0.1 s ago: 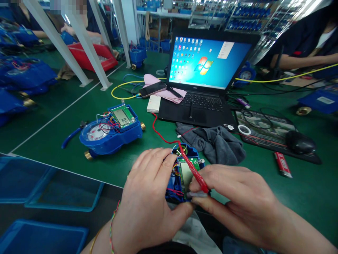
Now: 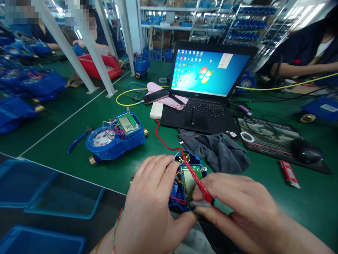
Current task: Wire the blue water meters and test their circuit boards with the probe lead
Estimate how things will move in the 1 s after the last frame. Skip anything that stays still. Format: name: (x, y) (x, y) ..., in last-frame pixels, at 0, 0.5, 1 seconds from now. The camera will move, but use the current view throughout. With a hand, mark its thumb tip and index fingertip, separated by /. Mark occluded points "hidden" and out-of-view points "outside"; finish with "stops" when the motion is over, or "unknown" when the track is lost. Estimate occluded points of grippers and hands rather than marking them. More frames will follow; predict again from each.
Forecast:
left hand: (188, 204)/(182, 165) (186, 203)/(181, 165) (178, 202)/(178, 165)

